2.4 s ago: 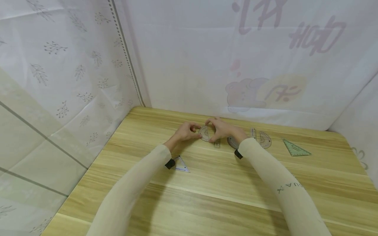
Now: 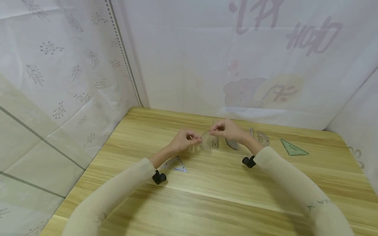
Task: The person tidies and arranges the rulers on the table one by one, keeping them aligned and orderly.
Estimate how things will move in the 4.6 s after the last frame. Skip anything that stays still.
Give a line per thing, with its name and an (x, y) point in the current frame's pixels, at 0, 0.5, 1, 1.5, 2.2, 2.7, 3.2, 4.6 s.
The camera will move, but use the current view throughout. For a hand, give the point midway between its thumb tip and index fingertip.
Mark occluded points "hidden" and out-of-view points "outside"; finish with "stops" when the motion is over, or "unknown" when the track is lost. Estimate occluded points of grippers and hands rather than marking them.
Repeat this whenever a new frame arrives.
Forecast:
clear plastic protractor: (206, 141) (207, 145) (207, 148) (206, 152) (207, 161) (205, 166) (205, 169) (204, 173)
left hand: (197, 142) (198, 146) (197, 148) (197, 153) (196, 160) (196, 166) (195, 170) (194, 171)
right hand: (206, 134) (207, 138) (207, 141) (207, 145) (207, 153) (206, 158) (206, 161) (205, 166)

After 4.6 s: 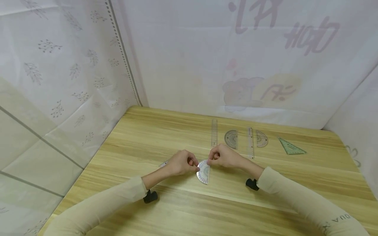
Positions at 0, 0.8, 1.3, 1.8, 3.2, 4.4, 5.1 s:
left hand: (193, 170) (193, 170) (193, 169) (193, 169) (197, 156) (202, 145) (203, 141)
right hand: (204, 165) (203, 164) (204, 164) (204, 164) (217, 150) (220, 135) (220, 132)

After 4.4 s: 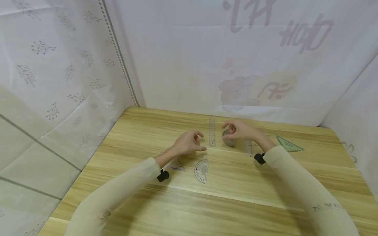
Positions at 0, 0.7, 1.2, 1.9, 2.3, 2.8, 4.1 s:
left hand: (200, 144) (201, 140) (204, 137) stops
right hand: (218, 134) (217, 130) (215, 127) (213, 125) (213, 125) (213, 126) (210, 124)

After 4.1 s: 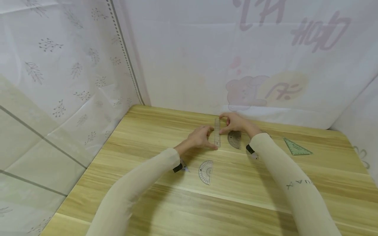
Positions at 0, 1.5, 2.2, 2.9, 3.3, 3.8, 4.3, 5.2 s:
right hand: (216, 125) (216, 125) (217, 124) (218, 121) (217, 120) (219, 117) (218, 114) (218, 112)

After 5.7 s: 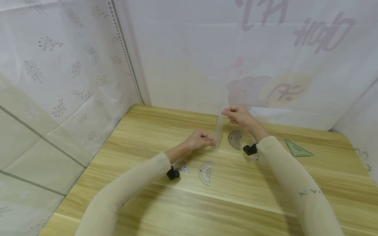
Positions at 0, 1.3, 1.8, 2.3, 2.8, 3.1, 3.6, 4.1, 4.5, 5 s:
clear straight ruler: (219, 128) (221, 139) (222, 142) (223, 145) (225, 149) (226, 154) (227, 161) (227, 167) (227, 171) (226, 173)
left hand: (211, 144) (213, 153) (214, 157) (214, 160) (217, 165) (218, 170) (219, 178) (219, 183) (218, 187) (216, 192)
right hand: (218, 113) (220, 120) (222, 123) (223, 126) (225, 130) (226, 133) (227, 140) (228, 145) (229, 149) (226, 153)

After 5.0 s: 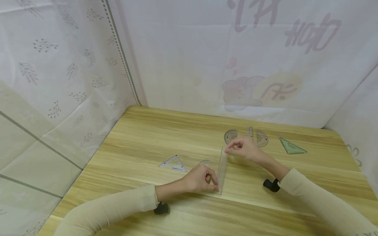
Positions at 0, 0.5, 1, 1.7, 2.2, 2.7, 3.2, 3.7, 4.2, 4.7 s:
left hand: (213, 190) (211, 190) (211, 189) (210, 187) (211, 188) (211, 188) (212, 184) (216, 171) (218, 158) (218, 150)
right hand: (222, 152) (220, 155) (220, 155) (218, 156) (218, 157) (217, 158) (219, 157) (227, 156) (236, 151) (239, 145)

